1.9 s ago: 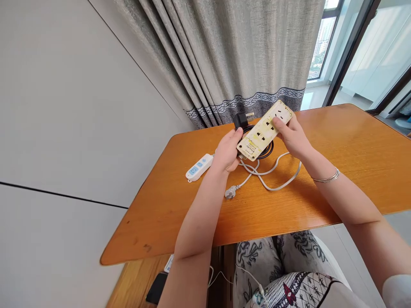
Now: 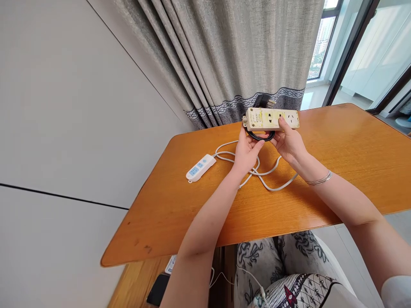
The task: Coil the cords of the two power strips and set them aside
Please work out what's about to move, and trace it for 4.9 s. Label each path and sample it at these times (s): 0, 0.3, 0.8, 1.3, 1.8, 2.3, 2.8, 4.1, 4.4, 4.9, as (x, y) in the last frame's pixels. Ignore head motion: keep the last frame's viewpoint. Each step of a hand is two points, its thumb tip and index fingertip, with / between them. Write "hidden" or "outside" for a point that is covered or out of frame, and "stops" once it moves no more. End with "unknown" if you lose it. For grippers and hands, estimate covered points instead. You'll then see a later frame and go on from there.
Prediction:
cream power strip with black cord: (272, 120) (270, 121) (268, 122) (258, 133) (272, 122) (333, 121) hidden (331, 122) stops
left hand: (267, 139)/(251, 116) (263, 137)/(255, 122) (249, 129)/(252, 130) (233, 122)/(249, 128) (231, 125)/(253, 138) (257, 147)/(256, 153) (260, 154)/(258, 157) stops
right hand: (277, 115)/(276, 117) (276, 116)/(273, 117) (276, 117)/(271, 117) (264, 123)/(266, 124) (278, 115)/(280, 117) (336, 120)/(342, 120) unknown

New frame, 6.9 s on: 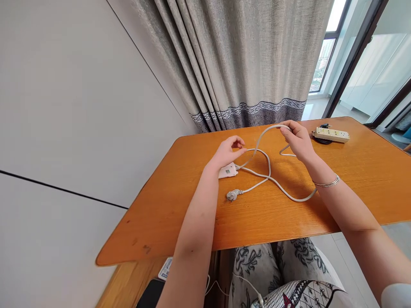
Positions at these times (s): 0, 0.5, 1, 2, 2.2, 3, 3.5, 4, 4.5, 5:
white and blue power strip with white cord: (225, 171) (233, 168) (232, 162) (246, 168) (242, 174) (247, 187) (256, 181) (259, 170) (251, 179) (251, 182)
left hand: (247, 152)/(246, 148) (250, 145)/(247, 150) (205, 107)/(218, 125) (262, 137)/(260, 147) (265, 138)/(261, 151) (257, 134)/(251, 156) (237, 116)/(242, 143) (244, 127)/(250, 139) (253, 130)/(248, 124) (257, 131)/(255, 136)
right hand: (278, 126)/(276, 129) (300, 112)/(292, 112) (257, 161)/(257, 142) (255, 164)/(252, 160) (257, 166)/(256, 150) (272, 136)/(268, 136) (280, 122)/(271, 140) (296, 124)/(279, 151) (282, 123)/(283, 147) (274, 139)/(270, 130)

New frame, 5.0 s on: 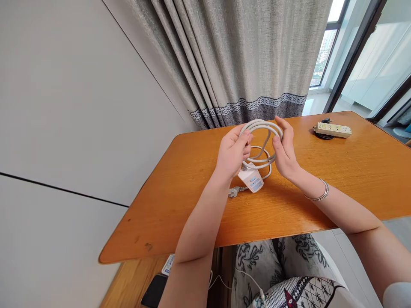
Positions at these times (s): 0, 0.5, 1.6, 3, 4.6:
white and blue power strip with white cord: (251, 179) (251, 179) (258, 173) (259, 177) (253, 176)
left hand: (256, 127)/(254, 132) (255, 125)/(251, 124) (254, 126)/(259, 130) (253, 123)/(260, 135) unknown
right hand: (274, 135)/(270, 126) (268, 128)/(270, 140) (295, 103)/(284, 128) (294, 102)/(292, 129) (278, 114)/(278, 140)

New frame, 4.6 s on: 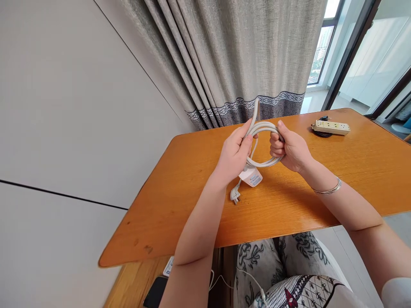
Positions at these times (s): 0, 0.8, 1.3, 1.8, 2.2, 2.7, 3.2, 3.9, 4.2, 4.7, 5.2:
white and blue power strip with white cord: (251, 176) (246, 180) (256, 176) (251, 184) (258, 168) (253, 172) (251, 174) (246, 182) (245, 179) (247, 176) (254, 175)
right hand: (275, 113)/(276, 139) (263, 138)/(263, 121) (274, 112)/(274, 136) (289, 99)/(287, 132) (286, 100)/(287, 124) (280, 104)/(281, 127) (272, 114)/(274, 134) (265, 120)/(264, 146) (264, 126)/(265, 142) (260, 137)/(270, 115) (269, 124)/(272, 132)

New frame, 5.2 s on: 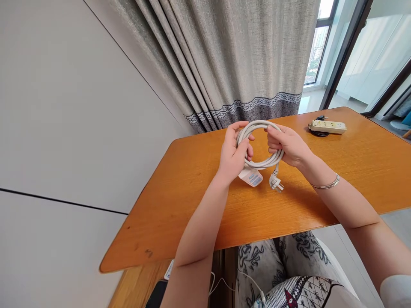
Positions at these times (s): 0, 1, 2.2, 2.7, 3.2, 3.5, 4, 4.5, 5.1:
white and blue power strip with white cord: (251, 176) (250, 178) (257, 166) (253, 171) (268, 162) (266, 149) (260, 170) (264, 153) (264, 158)
left hand: (251, 135)/(246, 125) (243, 121)/(243, 138) (257, 140)/(259, 142) (230, 120)/(236, 125) (217, 130)/(216, 130) (248, 149)/(246, 153) (254, 154)/(250, 167) (242, 154)/(253, 157) (247, 156)/(252, 165)
right hand: (263, 125)/(268, 133) (260, 131)/(259, 137) (254, 148)/(258, 152) (259, 154)/(249, 155) (276, 167)/(274, 156) (268, 144)/(266, 128) (258, 172)/(248, 159) (259, 154)/(257, 154) (260, 157)/(256, 159)

